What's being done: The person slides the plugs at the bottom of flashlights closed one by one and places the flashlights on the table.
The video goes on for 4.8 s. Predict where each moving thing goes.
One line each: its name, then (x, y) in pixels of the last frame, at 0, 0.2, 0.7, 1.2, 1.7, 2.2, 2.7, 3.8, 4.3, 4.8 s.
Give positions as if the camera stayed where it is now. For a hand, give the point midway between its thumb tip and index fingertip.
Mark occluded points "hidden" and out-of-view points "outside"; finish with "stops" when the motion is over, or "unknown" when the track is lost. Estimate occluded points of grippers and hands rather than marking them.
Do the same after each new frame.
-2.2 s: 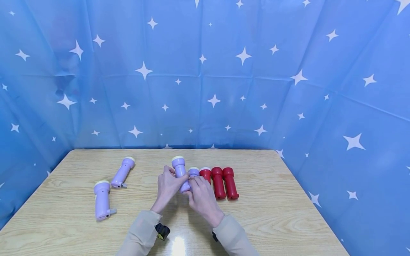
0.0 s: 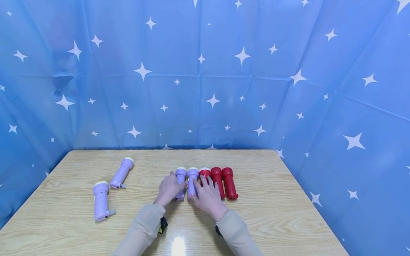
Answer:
purple flashlight: (122, 174) (122, 174) (122, 174) (122, 174) (122, 174) (122, 173) (123, 174) (142, 178) (148, 179) (153, 181)
left hand: (185, 180) (185, 180) (182, 179) (156, 164) (132, 167) (127, 174) (127, 174) (146, 179) (153, 181) (158, 182)

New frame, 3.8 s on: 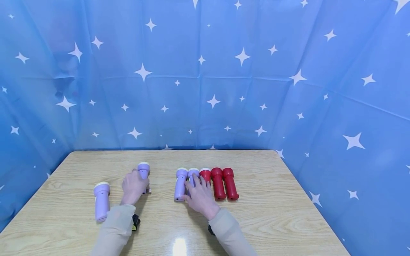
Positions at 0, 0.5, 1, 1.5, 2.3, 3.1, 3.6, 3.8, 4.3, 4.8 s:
purple flashlight: (143, 178) (149, 179) (154, 182) (160, 181) (165, 180) (168, 179) (169, 179) (169, 178) stops
left hand: (147, 180) (154, 182) (159, 183) (164, 182) (169, 181) (172, 178) (173, 178) (173, 178) (176, 177) (177, 177)

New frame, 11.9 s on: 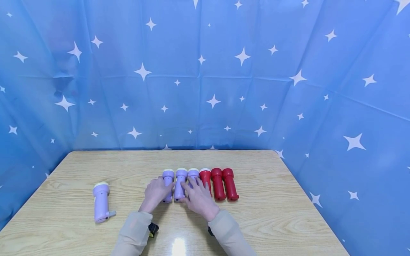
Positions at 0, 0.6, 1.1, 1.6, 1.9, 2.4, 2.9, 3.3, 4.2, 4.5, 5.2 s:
purple flashlight: (101, 203) (101, 203) (101, 203) (101, 203) (102, 203) (102, 203) (103, 203) (108, 203) (124, 200) (130, 199) (140, 196)
left hand: (172, 184) (171, 185) (152, 182) (113, 187) (104, 195) (108, 200) (110, 203) (116, 203) (131, 202) (136, 200) (147, 197)

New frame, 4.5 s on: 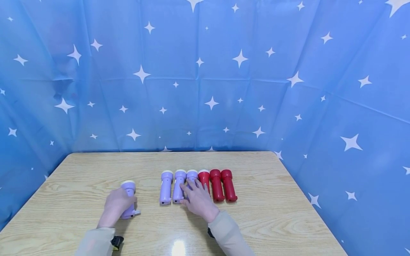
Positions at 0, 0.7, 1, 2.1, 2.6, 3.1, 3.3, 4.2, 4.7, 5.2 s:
purple flashlight: (128, 200) (139, 197) (146, 191) (161, 186) (164, 184) (166, 182) (167, 182) (167, 180) stops
left hand: (135, 202) (145, 198) (153, 193) (168, 188) (170, 183) (171, 182) (172, 182) (172, 180) stops
right hand: (185, 193) (185, 193) (185, 193) (181, 193) (177, 196) (178, 195) (178, 194) (180, 190) stops

